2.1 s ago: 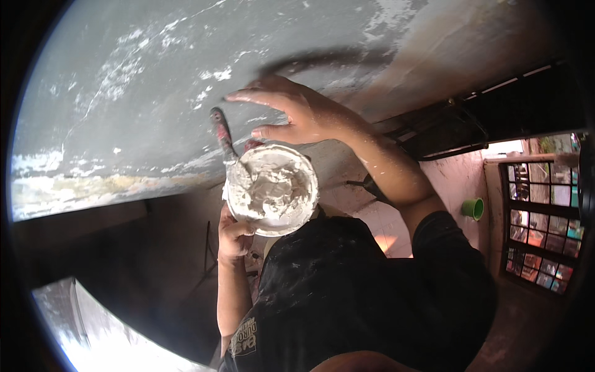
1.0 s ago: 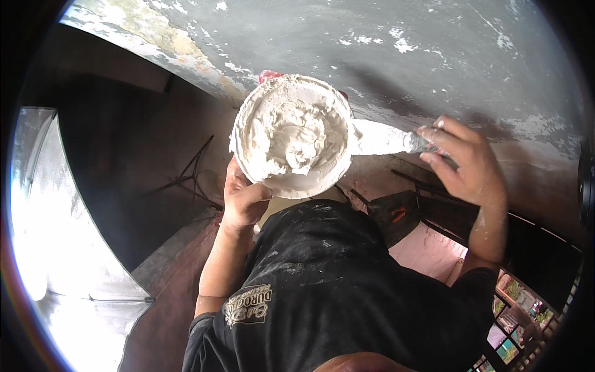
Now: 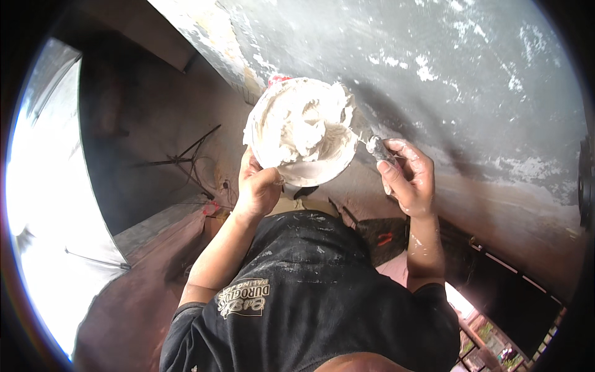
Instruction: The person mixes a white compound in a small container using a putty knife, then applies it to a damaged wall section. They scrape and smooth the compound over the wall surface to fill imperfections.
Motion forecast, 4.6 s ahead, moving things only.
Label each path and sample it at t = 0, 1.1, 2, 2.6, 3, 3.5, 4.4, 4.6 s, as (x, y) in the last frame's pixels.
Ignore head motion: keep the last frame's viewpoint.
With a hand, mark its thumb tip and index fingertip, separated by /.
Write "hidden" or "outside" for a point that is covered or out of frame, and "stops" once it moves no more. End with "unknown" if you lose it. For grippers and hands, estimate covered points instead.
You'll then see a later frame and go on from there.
round container of white putty: (302, 131) (306, 127) (313, 134) (265, 89) (229, 103) (219, 105) (213, 108) (208, 113)
putty knife with dark handle: (372, 142) (392, 167) (420, 155) hidden hidden hidden hidden hidden
left hand: (276, 176)/(276, 125) (283, 158)/(290, 120) (278, 172)/(286, 129) (238, 134)/(235, 88) (208, 143)/(209, 103) (202, 140)/(203, 103) (199, 140)/(198, 106) (197, 145)/(196, 110)
right hand: (378, 164)/(379, 148) (396, 189)/(402, 172) (435, 181)/(425, 161) unknown

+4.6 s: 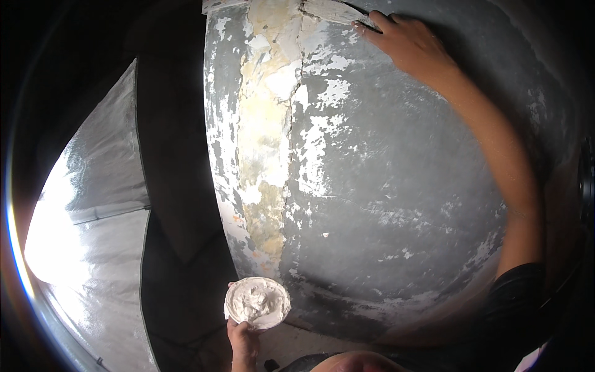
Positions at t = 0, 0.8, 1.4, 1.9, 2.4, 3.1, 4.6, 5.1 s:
round container of white putty: (257, 303) (269, 297) (273, 293) (284, 290) (289, 287) (290, 289) (322, 294) (326, 300)
putty knife with dark handle: (351, 17) (357, 18) (358, 29) (355, 49) (339, 48) (418, 93) (359, 301) (353, 312)
left hand: (250, 326)/(243, 299) (261, 320)/(256, 292) (263, 313)/(260, 288) (274, 312)/(272, 285) (275, 309)/(276, 285) (276, 313)/(276, 285) (320, 324)/(307, 294) (328, 327)/(315, 297)
right hand: (399, 36)/(365, 24) (389, 35)/(363, 23) (388, 48)/(368, 35) (378, 69)/(367, 57) (371, 66)/(353, 56) (439, 116)/(422, 88) (367, 308)/(365, 300) (363, 316)/(359, 311)

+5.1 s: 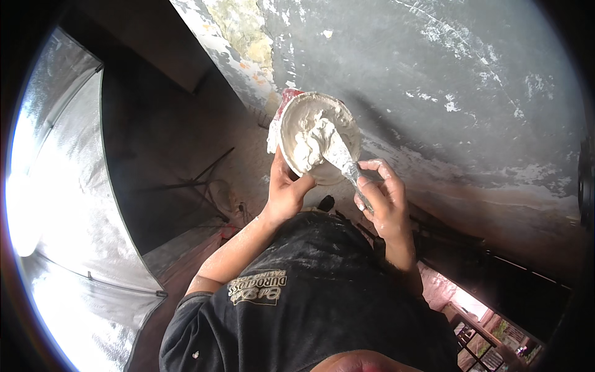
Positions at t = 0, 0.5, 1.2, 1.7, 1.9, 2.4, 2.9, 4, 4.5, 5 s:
round container of white putty: (317, 138) (308, 122) (263, 114) (225, 119) (238, 118) (256, 121) (260, 117) (265, 116) (262, 115) (254, 120)
putty knife with dark handle: (350, 168) (393, 101) hidden hidden hidden hidden hidden hidden hidden hidden
left hand: (312, 180)/(302, 131) (293, 165)/(288, 118) (250, 158)/(242, 116) (219, 157)/(208, 125) (232, 158)/(217, 121) (246, 158)/(239, 122) (249, 158)/(242, 119) (254, 153)/(248, 115) (252, 154)/(247, 116) (243, 157)/(235, 121)
right hand: (360, 179)/(358, 168) (422, 123)/(395, 101) unknown

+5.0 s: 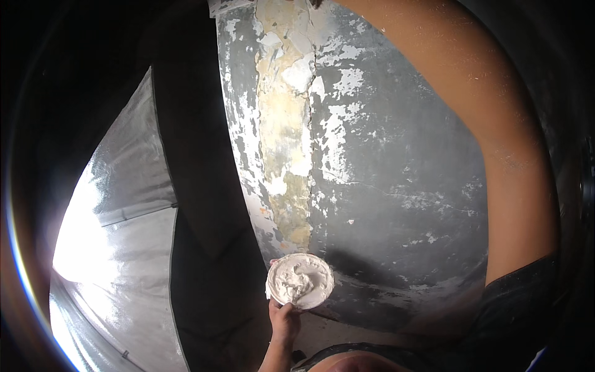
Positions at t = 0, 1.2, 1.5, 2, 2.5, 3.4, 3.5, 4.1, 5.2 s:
round container of white putty: (300, 281) (294, 282) (296, 283) (297, 285) (295, 279) (309, 275) (311, 275) (314, 271) (295, 260)
putty knife with dark handle: hidden hidden hidden hidden (330, 6) hidden hidden hidden (373, 145)
left hand: (293, 305)/(285, 281) (286, 304)/(281, 282) (287, 305)/(282, 284) (289, 306)/(283, 284) (287, 304)/(281, 279) (301, 299)/(297, 275) (302, 298)/(299, 273) (305, 294)/(301, 269) (286, 287)/(281, 261)
right hand: outside outside outside outside (354, 27)/(338, 10) (396, 20)/(375, 9) (387, 18)/(367, 7) (401, 16)/outside (393, 170)/(389, 146)

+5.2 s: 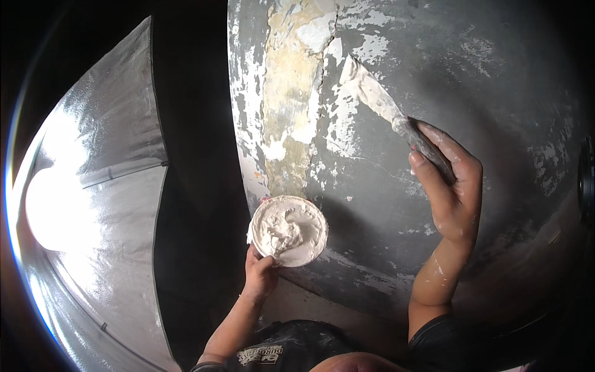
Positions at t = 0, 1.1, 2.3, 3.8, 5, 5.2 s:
round container of white putty: (288, 231) (299, 253) (298, 289) (287, 295) (281, 298) (278, 302)
putty knife with dark handle: (399, 121) (357, 268) (337, 271) (329, 255) (318, 264) (314, 265)
left hand: (275, 259)/(273, 229) (301, 288)/(278, 257) (304, 307)/(284, 287) (298, 307)/(273, 289) (291, 310)/(267, 294) (288, 312)/(265, 297)
right hand: (417, 154)/(416, 126) (377, 274)/(363, 263) (357, 269)/(337, 265) (352, 264)/(329, 247) (340, 274)/(319, 254) (337, 276)/(316, 255)

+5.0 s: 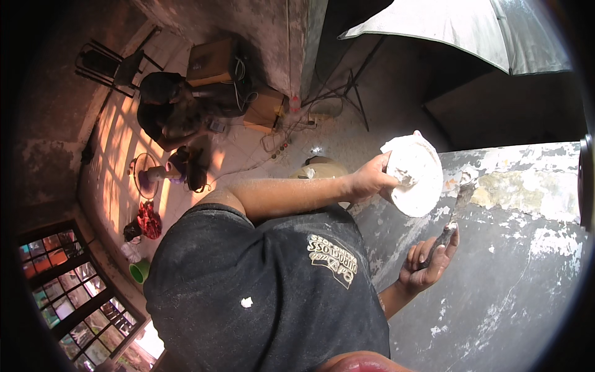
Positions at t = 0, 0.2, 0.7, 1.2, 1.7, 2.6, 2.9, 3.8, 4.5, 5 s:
round container of white putty: (414, 175) (412, 172) (409, 165) (408, 160) (411, 160) (408, 161) (407, 158) (420, 159) (424, 159) (422, 153)
putty knife with dark handle: (452, 223) (451, 218) (448, 209) (448, 203) (449, 204) (447, 207) (448, 202) (459, 206) (460, 205) (462, 198)
left hand: (402, 185)/(415, 160) (402, 181)/(415, 157) (399, 174)/(412, 150) (399, 169)/(411, 145) (401, 170)/(411, 144) (399, 171)/(408, 145) (397, 168)/(407, 141) (412, 167)/(420, 145) (413, 168)/(425, 145) (410, 161)/(423, 140)
right hand: (443, 246)/(455, 225) (442, 242)/(455, 221) (441, 232)/(452, 212) (442, 227)/(453, 206) (442, 228)/(452, 206) (439, 230)/(450, 209) (440, 226)/(451, 205) (453, 228)/(462, 206) (455, 225)/(463, 206) (456, 220)/(464, 200)

